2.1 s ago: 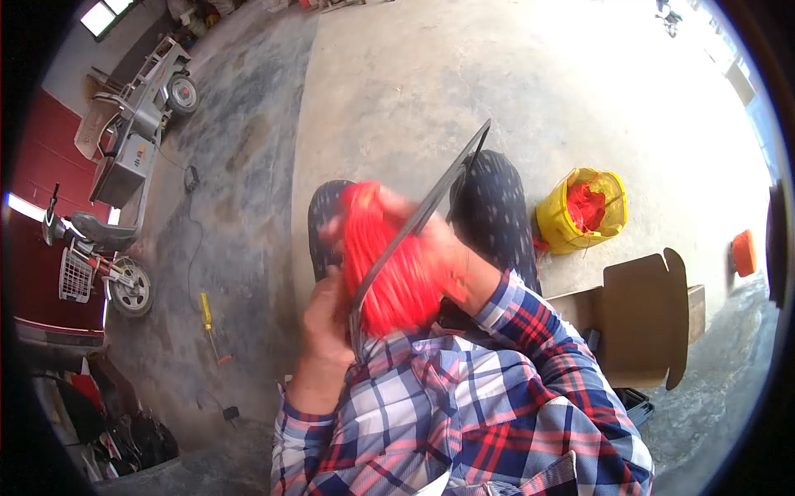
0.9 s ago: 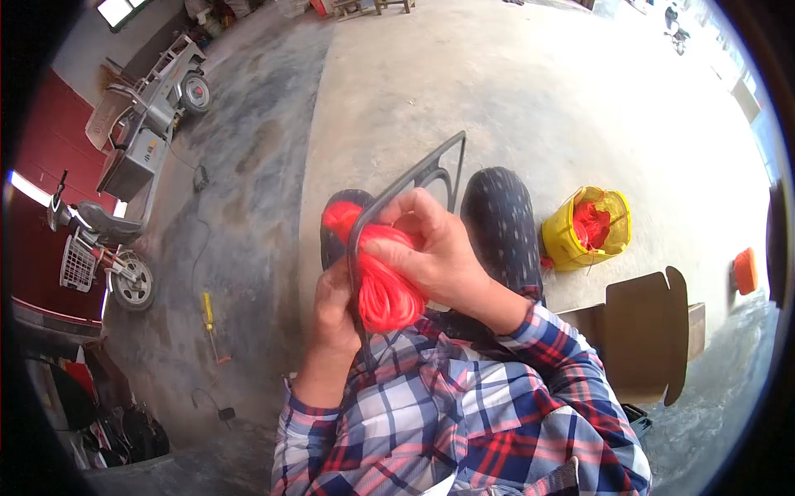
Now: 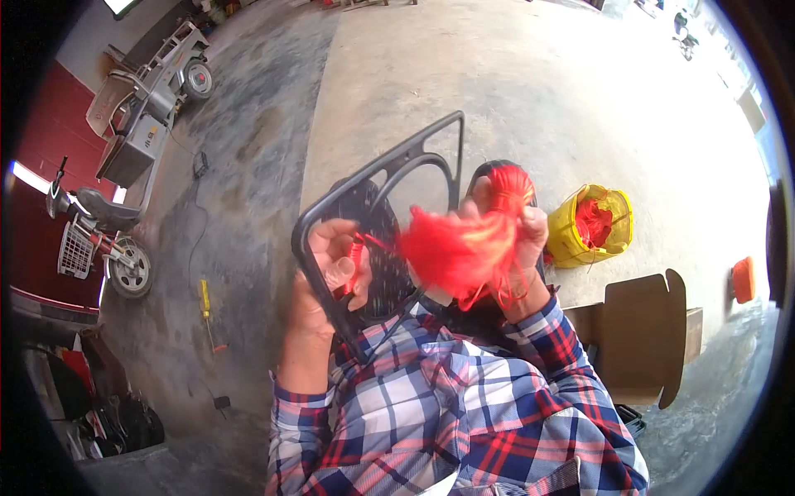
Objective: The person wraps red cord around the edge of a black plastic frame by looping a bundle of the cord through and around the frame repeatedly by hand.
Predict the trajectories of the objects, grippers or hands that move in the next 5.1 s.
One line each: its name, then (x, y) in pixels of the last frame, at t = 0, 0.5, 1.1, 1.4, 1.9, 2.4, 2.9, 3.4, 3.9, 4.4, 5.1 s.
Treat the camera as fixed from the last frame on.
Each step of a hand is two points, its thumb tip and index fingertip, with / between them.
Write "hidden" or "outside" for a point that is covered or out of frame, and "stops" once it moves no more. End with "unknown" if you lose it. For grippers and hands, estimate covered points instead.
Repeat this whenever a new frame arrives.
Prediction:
black plastic frame: (388, 233) (355, 230) (444, 248) (428, 236) (356, 230) (363, 229) (413, 223) (394, 231) (343, 231) (375, 225) (440, 234)
bundle of red cord: (472, 241) (464, 225) (403, 306) (385, 211) (603, 273) (478, 234) (392, 276) (459, 242) (599, 270) (441, 268) (405, 251)
left hand: (347, 257)/(349, 229) (302, 251)/(317, 229) (352, 269)/(388, 253) (306, 268)/(394, 268) (303, 256)/(313, 229) (313, 253)/(326, 234) (350, 255)/(381, 230) (291, 256)/(363, 249) (297, 254)/(293, 210) (313, 255)/(333, 229) (325, 260)/(392, 255)
right hand: (530, 209)/(488, 192) (478, 205)/(455, 181) (420, 239)/(385, 240) (438, 189)/(413, 178) (653, 218)/(619, 234) (500, 235)/(475, 195) (427, 220)/(403, 223) (482, 205)/(451, 197) (648, 221)/(611, 232) (457, 263)/(425, 223) (429, 199)/(398, 193)

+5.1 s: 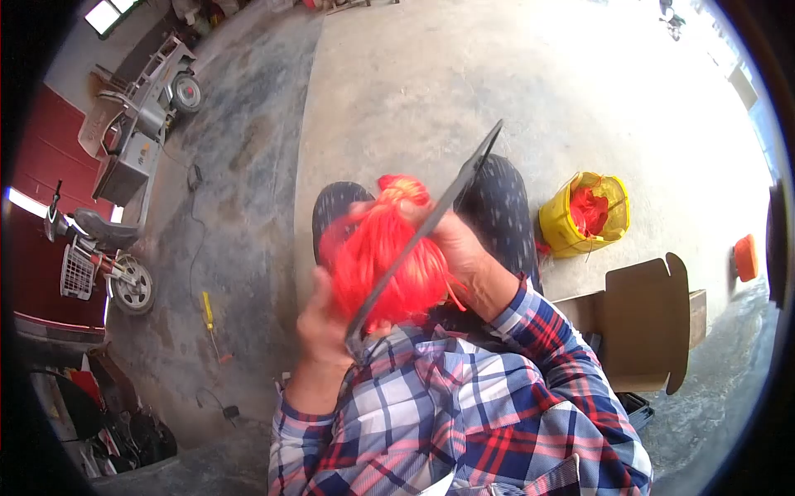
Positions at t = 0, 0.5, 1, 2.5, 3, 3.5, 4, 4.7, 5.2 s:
black plastic frame: (420, 236) (339, 234) (345, 235) (349, 233) (359, 237) (362, 235) (390, 225) (411, 233) (358, 229)
bundle of red cord: (385, 255) (546, 274) (517, 235) (479, 256) (473, 245) (473, 250) (398, 292) (383, 222) (473, 256)
left hand: (307, 269)/(374, 260) (297, 268)/(299, 220) (299, 266)/(301, 232) (304, 263)/(314, 229) (299, 249)/(331, 276) (301, 246)/(333, 246) (295, 258)/(336, 231) (289, 271)/(382, 261) (310, 269)/(312, 222)
right hand: (405, 201)/(376, 197) (607, 254)/(549, 248) (539, 181)/(514, 188) (525, 214)/(469, 227) (503, 190)/(467, 206) (499, 199)/(465, 217) (389, 282)/(379, 239) (438, 201)/(415, 191) (510, 223)/(458, 228)

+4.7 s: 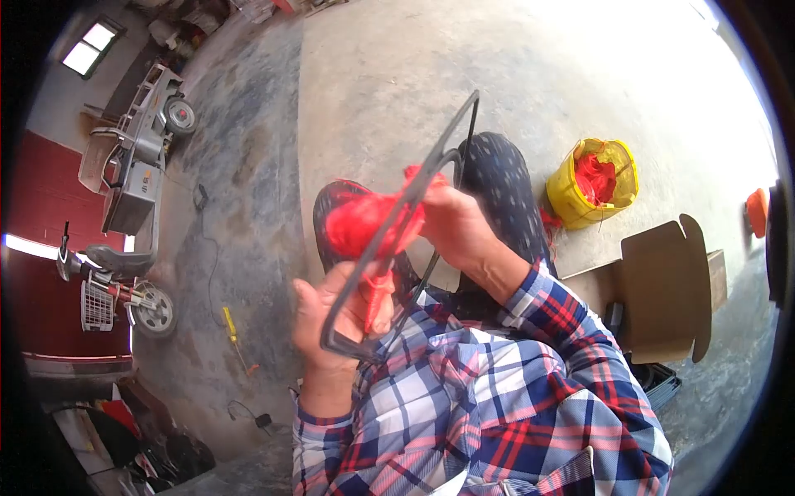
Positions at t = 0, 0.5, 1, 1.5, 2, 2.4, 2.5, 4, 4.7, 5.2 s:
black plastic frame: (402, 228) (350, 231) (357, 225) (432, 236) (365, 229) (347, 233) (342, 233) (362, 229) (335, 235) (374, 226)
bundle of red cord: (378, 218) (469, 245) (399, 280) (393, 300) (425, 224) (475, 248) (474, 253) (453, 236) (501, 166) (360, 265)
left hand: (283, 282)/(377, 260) (306, 277)/(303, 230) (276, 270)/(322, 240) (331, 272)/(363, 245) (321, 281)/(334, 245) (302, 272)/(294, 238) (302, 272)/(293, 237) (306, 280)/(329, 242) (285, 275)/(291, 247) (324, 263)/(341, 233)
right hand: (431, 190)/(407, 183) (505, 205)/(449, 217) (395, 282)/(361, 237) (385, 244)/(364, 246) (495, 196)/(451, 179) (492, 187)/(436, 198) (489, 185)/(429, 196) (471, 212)/(426, 190) (534, 123)/(504, 119) (355, 263)/(348, 231)

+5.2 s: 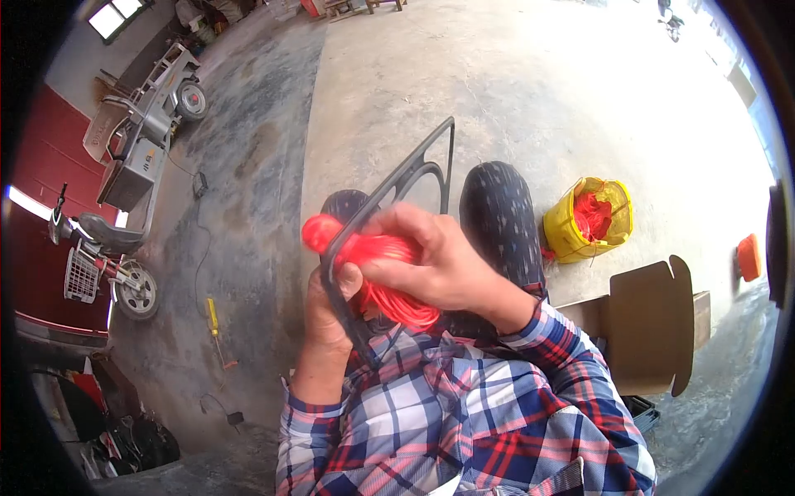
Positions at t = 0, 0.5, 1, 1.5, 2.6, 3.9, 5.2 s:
black plastic frame: (391, 236) (440, 245) (365, 238) (361, 236) (371, 236) (406, 233) (343, 239)
bundle of red cord: (378, 270) (393, 268) (515, 267) (425, 278) (514, 251) (389, 272) (549, 271)
left hand: (341, 264)/(356, 238) (313, 268)/(388, 251) (322, 278)/(327, 232) (306, 272)/(333, 242) (309, 277)/(335, 247) (373, 277)/(385, 239) (289, 267)/(286, 229)
right hand: (374, 268)/(369, 237) (411, 214)/(382, 208) (582, 252)/(514, 229) (434, 274)/(408, 235) (549, 212)/(502, 201) (389, 259)/(400, 242) (585, 231)/(529, 233)

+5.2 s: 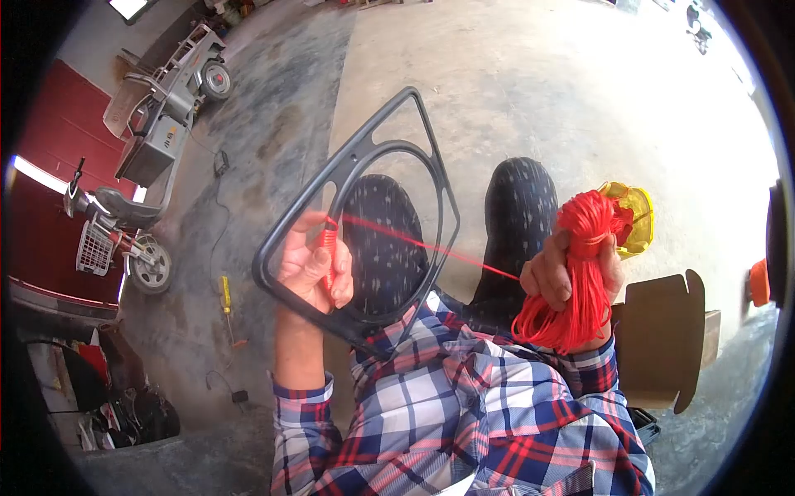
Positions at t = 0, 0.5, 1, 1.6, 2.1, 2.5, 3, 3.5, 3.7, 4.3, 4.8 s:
black plastic frame: (375, 223) (412, 219) (482, 255) (426, 225) (392, 225) (382, 224) (418, 223) (457, 234) (462, 241) (416, 229) (389, 226)
bundle of red cord: (576, 273) (435, 311) (417, 325) (507, 343) (507, 343) (504, 329) (423, 288) (416, 299) (420, 302) (512, 247) (546, 288)
left hand: (317, 248)/(316, 209) (324, 250)/(368, 228) (387, 266)/(430, 267) (326, 254)/(386, 254) (292, 248)/(346, 233) (298, 248)/(353, 231) (320, 236)/(382, 217) (365, 274)/(408, 259) (369, 273)/(412, 258) (333, 265)/(377, 241) (329, 255)/(342, 209)
right hand: (619, 235)/(566, 231) (451, 304)/(420, 257) (436, 241)/(391, 246) (487, 272)/(474, 272) (507, 354)/(487, 318) (511, 324)/(502, 313) (446, 270)/(423, 278) (479, 236)/(472, 249) (467, 230)/(439, 224) (547, 211)/(497, 192) (595, 243)/(543, 228)

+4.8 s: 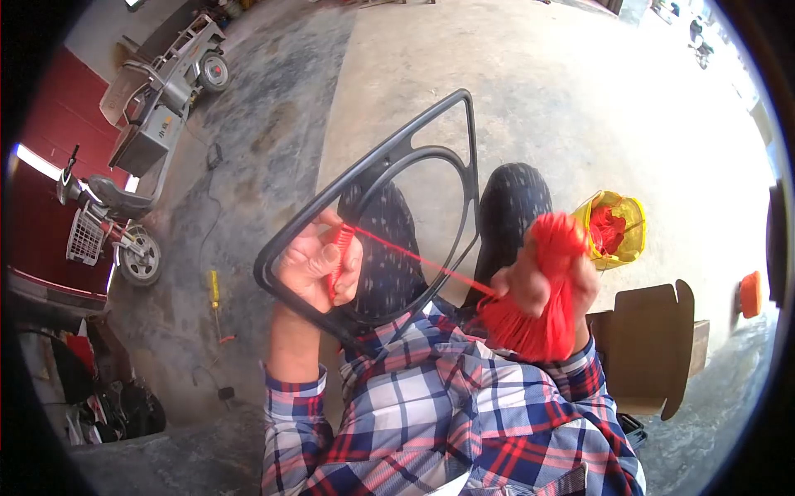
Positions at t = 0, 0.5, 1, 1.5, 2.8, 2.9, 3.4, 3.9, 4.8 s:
black plastic frame: (388, 226) (422, 222) (483, 256) (414, 226) (482, 248) (469, 241) (409, 219) (396, 220) (458, 240)
bundle of red cord: (542, 293) (417, 281) (437, 276) (536, 251) (449, 273) (424, 232) (504, 278) (475, 236) (419, 198)
left hand: (327, 252)/(341, 207) (312, 239)/(377, 211) (367, 258)/(410, 232) (360, 260)/(381, 219) (358, 246)/(411, 229) (333, 239)/(438, 255) (362, 242)/(374, 192) (346, 235)/(372, 207) (319, 247)/(428, 246)
right hand: (591, 250)/(541, 234) (428, 272)/(425, 218) (440, 221)/(409, 227) (576, 209)/(545, 203) (451, 215)/(428, 224) (466, 190)/(436, 185) (536, 309)/(469, 254) (487, 224)/(467, 194) (476, 169)/(448, 161)

